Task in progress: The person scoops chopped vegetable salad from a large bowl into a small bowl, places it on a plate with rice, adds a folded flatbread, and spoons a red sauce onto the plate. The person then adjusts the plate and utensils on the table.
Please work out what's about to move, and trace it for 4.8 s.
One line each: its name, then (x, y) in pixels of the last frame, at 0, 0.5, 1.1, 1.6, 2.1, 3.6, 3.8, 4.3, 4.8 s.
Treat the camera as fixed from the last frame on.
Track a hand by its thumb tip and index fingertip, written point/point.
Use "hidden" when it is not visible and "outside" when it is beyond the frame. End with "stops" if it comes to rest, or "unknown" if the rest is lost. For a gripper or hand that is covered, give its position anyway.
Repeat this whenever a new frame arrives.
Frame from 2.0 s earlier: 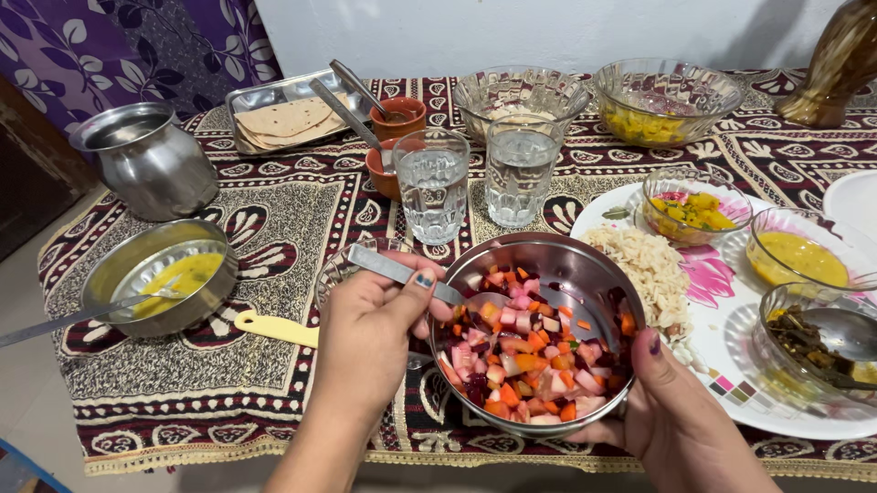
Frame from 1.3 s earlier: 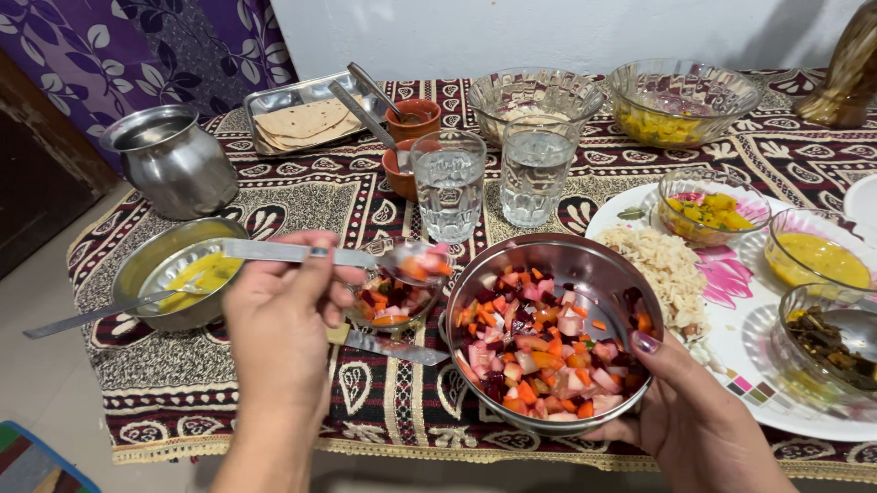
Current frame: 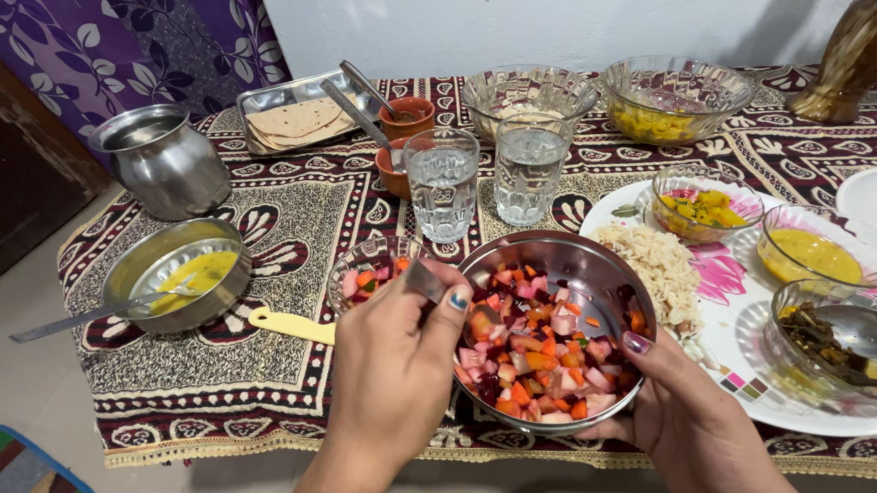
flat-handled steel spoon: (441, 294) (431, 289) (308, 253) (329, 254) (346, 264) (466, 292) (477, 299) (478, 310) (502, 305)
left hand: (454, 295)/(454, 292) (406, 273)/(425, 274) (289, 242)/(300, 233) (340, 245)/(345, 238) (353, 249)/(354, 246) (454, 284)/(467, 284) (462, 288)/(478, 282) (469, 294)/(481, 298) (504, 298)/(514, 300)
right hand: (643, 348)/(609, 310) (642, 347)/(610, 315) (642, 343)/(610, 319) (643, 343)/(608, 323) (641, 345)/(607, 322) (643, 341)/(598, 306) (642, 341)/(593, 308) (653, 339)/(601, 309) (658, 332)/(598, 310)

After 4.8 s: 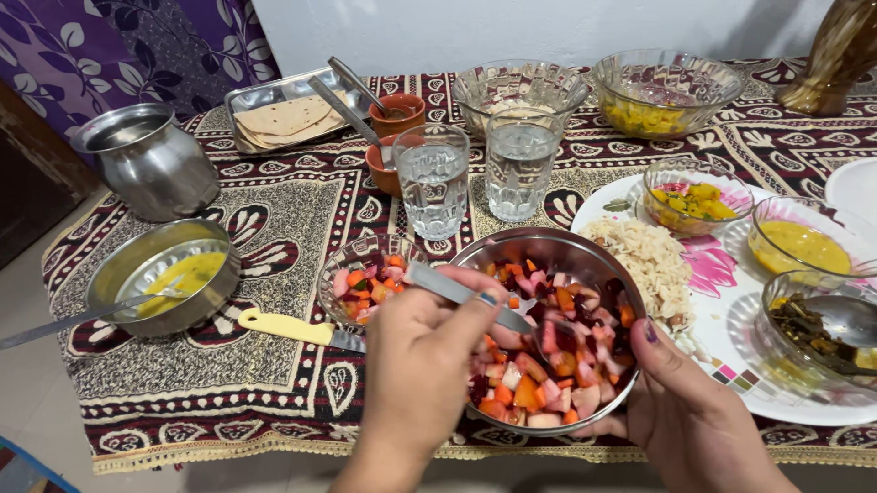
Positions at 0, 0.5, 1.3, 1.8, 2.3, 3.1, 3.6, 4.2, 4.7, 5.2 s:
flat-handled steel spoon: (486, 304) (410, 282) (338, 278) (332, 267) (510, 323) (384, 282) (305, 261) (264, 248) (272, 247) (292, 297)
left hand: (488, 297)/(499, 298) (376, 269)/(396, 265) (344, 270)/(344, 267) (306, 254)/(317, 244) (473, 343)/(500, 310) (348, 261)/(365, 262) (318, 244)/(316, 242) (235, 235)/(250, 228) (234, 242)/(245, 227) (250, 303)/(264, 300)
right hand: (644, 326)/(586, 305) (633, 331)/(582, 305) (629, 336)/(583, 306) stops

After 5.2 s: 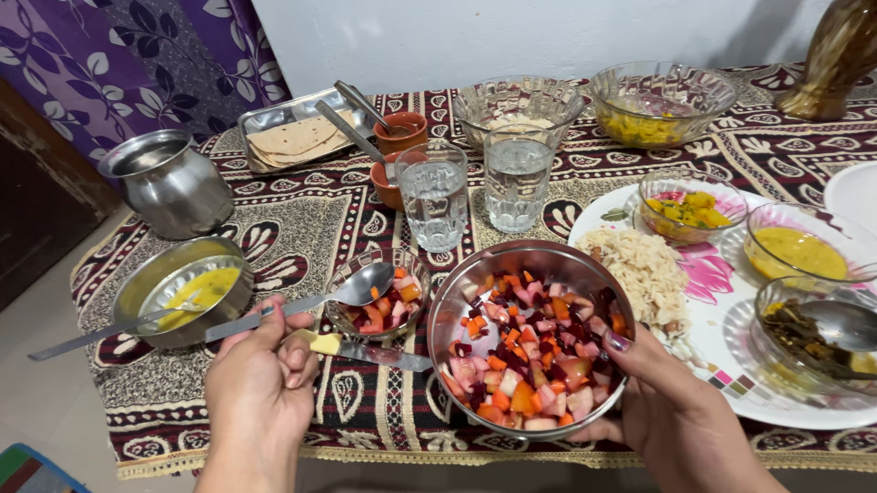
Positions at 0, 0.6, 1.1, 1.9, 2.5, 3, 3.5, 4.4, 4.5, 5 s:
steel bowl of chopped salad: (530, 338) (529, 340) (530, 339) (531, 340) (563, 320) outside outside outside outside hidden
flat-handled steel spoon: (304, 304) (225, 293) (309, 265) (313, 276) (315, 261) stops
left hand: (265, 310)/(279, 307) (205, 289)/(207, 283) (312, 263)/(312, 256) (294, 282)/(300, 318) (438, 320)/(451, 290) outside outside (300, 301)/(280, 284) (335, 285)/(304, 271) (357, 305)/(349, 301)
right hand: (627, 345)/(583, 315) (621, 342)/(577, 311) (626, 345)/(580, 317) (622, 350)/(580, 314) (713, 308)/(616, 288) (541, 360)/(465, 340) (549, 367)/(483, 350) (633, 355)/(620, 338) (659, 361)/(646, 338) outside

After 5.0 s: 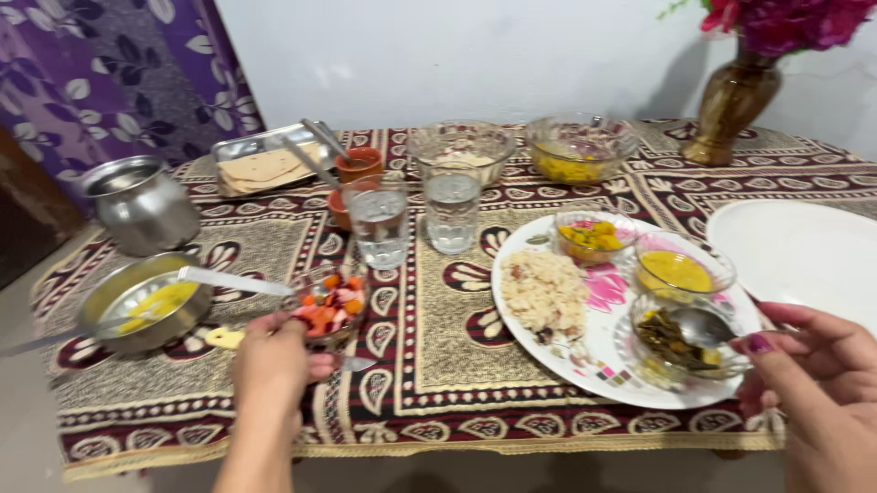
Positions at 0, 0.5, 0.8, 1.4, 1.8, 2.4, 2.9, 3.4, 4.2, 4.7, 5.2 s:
small glass salad bowl: (326, 305) (365, 298) (467, 301) (617, 350) (641, 352) (641, 339) stops
white floral plate with rice: (619, 307) (619, 307) (619, 307) (619, 307) (619, 307) (619, 307) (614, 313) (605, 314) (601, 304) stops
small glass bowl of dark greens: (682, 340) (690, 338) (694, 338) (718, 323) (716, 321) (702, 304) stops
left hand: (298, 321)/(294, 318) (330, 312)/(334, 307) (431, 312)/(437, 305) (586, 337)/(587, 326) (612, 336)/(612, 337) (593, 327)/(586, 331) (504, 305)/(501, 291) (523, 319)/(496, 295) (535, 296)/(542, 275) (557, 321)/(551, 309) (531, 306)/(525, 297)
right hand: (762, 344)/(776, 316) (710, 384)/(715, 359) (734, 381)/(731, 368) (777, 366)/(782, 345) (775, 356)/(783, 336) (792, 363)/(796, 321) (768, 389)/(767, 356) (767, 366)/(766, 332) (765, 337)/(761, 319) (722, 357)/(722, 335) (745, 332)/(743, 331)

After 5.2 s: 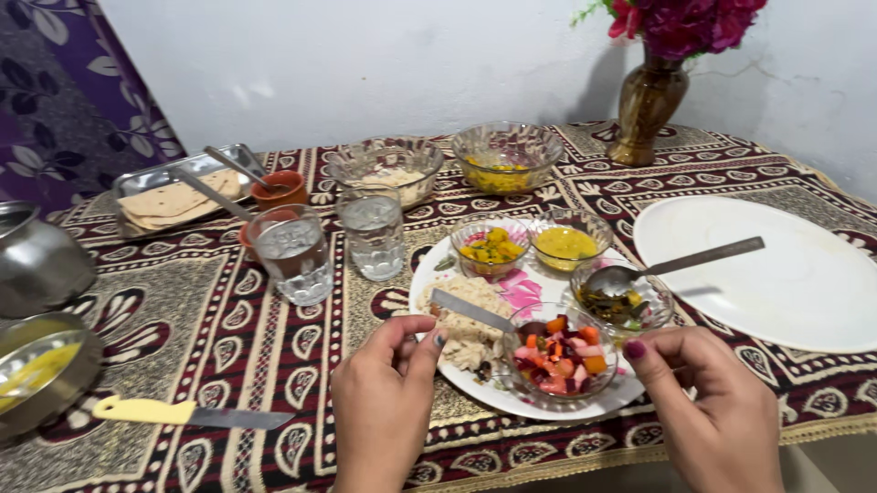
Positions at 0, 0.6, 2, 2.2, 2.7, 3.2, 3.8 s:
round flatbread: hidden hidden (138, 195) (145, 198) (163, 209) (139, 172) outside
rectangular steel tray: (180, 193) (180, 193) (180, 193) (166, 195) (154, 209) (163, 209) (163, 209)
left hand: (428, 339)/(425, 328) (329, 365)/(391, 322) (170, 242)/(153, 216) (176, 222)/(157, 227) (186, 227)/(167, 219) (112, 183)/(112, 182) outside
right hand: (637, 345)/(638, 343) (381, 444)/(378, 370) (301, 333)/(297, 298) (308, 330)/(308, 294) (335, 352)/(326, 312) (370, 371)/(348, 339) (379, 402)/(370, 376)

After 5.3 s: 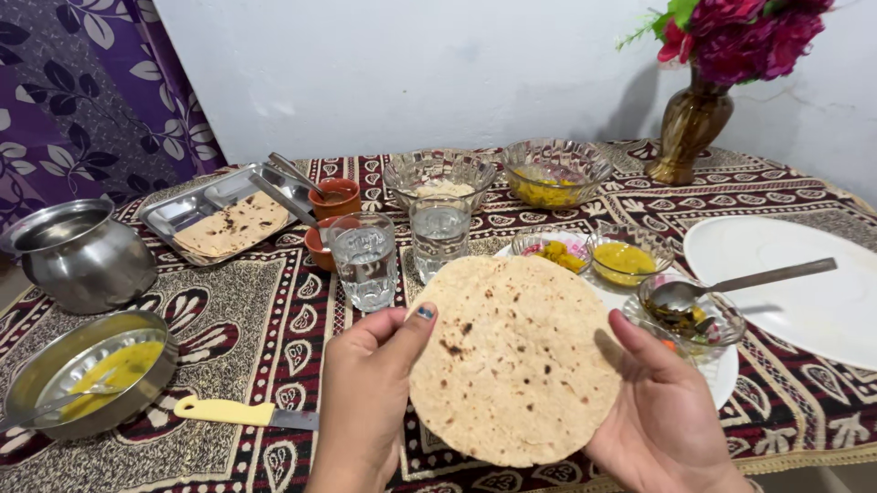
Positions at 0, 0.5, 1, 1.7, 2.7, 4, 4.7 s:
round flatbread: (515, 359) (528, 362) (609, 341) (619, 368) (606, 380) (624, 352) (527, 293)
left hand: (427, 311)/(439, 318) (454, 302)/(454, 293) (539, 323)/(519, 282) (586, 345)/(576, 306) (559, 369)/(559, 325) (612, 376)/(572, 301) (511, 315)/(475, 273)
right hand: (620, 316)/(551, 300) (617, 346)/(602, 309) (691, 328)/(628, 289) (659, 345)/(611, 309) (652, 384)/(633, 347) (648, 372)/(645, 314) (696, 342)/(717, 290)

